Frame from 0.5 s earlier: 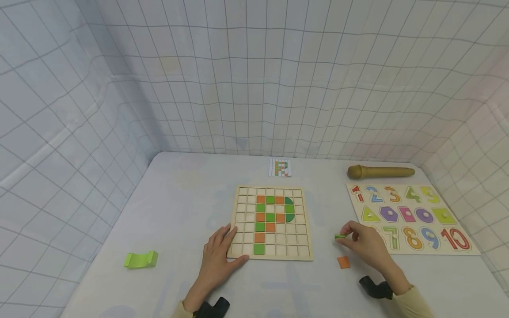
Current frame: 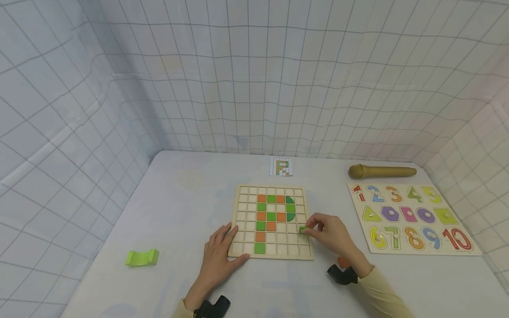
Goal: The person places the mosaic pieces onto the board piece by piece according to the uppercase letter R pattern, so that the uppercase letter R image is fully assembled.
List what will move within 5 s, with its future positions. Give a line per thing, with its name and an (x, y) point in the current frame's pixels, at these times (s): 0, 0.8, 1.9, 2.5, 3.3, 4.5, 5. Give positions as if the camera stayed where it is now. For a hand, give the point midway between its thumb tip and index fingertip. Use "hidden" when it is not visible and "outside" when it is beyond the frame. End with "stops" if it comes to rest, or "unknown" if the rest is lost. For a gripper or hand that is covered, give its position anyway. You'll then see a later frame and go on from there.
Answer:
green square mosaic tile: (303, 230) (281, 232) (281, 238) stops
right hand: (297, 230) (273, 232) (274, 236) (274, 238) (291, 234) (325, 252) (328, 258)

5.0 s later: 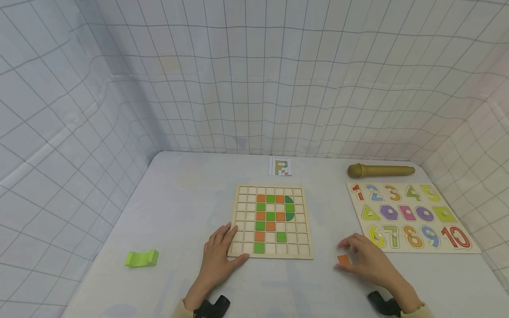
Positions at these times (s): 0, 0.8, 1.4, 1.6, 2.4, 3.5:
orange square mosaic tile: (344, 261) (344, 260) (341, 258) (340, 258) (313, 249) (293, 248)
right hand: (327, 258) (330, 260) (330, 260) (328, 258) (303, 247) (283, 248)

